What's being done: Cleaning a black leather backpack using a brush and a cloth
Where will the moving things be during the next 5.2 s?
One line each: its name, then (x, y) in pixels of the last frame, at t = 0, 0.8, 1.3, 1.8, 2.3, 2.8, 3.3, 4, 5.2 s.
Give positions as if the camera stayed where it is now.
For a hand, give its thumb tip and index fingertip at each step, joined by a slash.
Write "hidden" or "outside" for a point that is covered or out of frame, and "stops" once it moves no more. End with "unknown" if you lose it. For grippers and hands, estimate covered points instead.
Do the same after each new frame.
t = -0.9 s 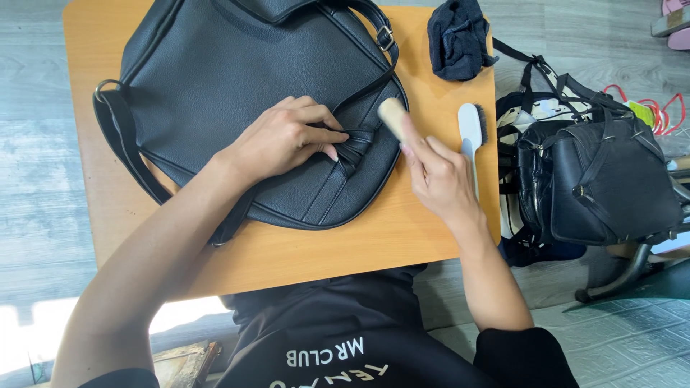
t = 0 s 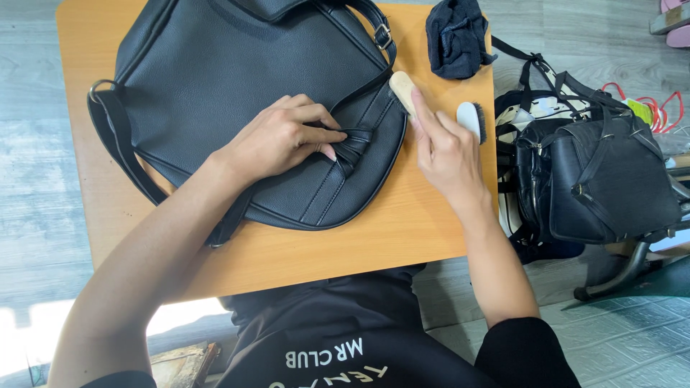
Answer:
wooden-handled brush: (414, 106) (413, 145) (397, 168) (398, 163) (393, 147) (366, 185) (378, 176) (363, 201) (393, 173)
right hand: (420, 121)/(411, 90) (419, 161)/(408, 133) (409, 182)/(391, 163) (407, 178)/(396, 151) (395, 163)/(397, 132) (369, 203)/(366, 169) (385, 197)/(379, 167) (374, 218)/(359, 197) (399, 188)/(390, 167)

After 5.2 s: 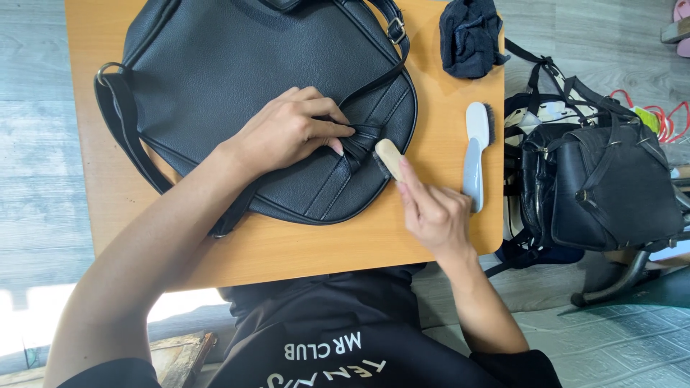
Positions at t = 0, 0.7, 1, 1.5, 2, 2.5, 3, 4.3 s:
wooden-handled brush: (400, 170) (407, 138) (384, 170) (363, 201) (395, 178) (415, 161) (424, 160) (426, 160)
crumpled dark cloth: (470, 39) (470, 39) (470, 39) (470, 39) (470, 39) (470, 39) (470, 39) (458, 21)
right hand: (405, 186)/(398, 164) (406, 158)/(408, 125) (383, 190)/(385, 153) (380, 221)/(360, 198) (403, 195)/(388, 171) (424, 180)/(409, 158) (436, 186)/(426, 174) (470, 44)/outside

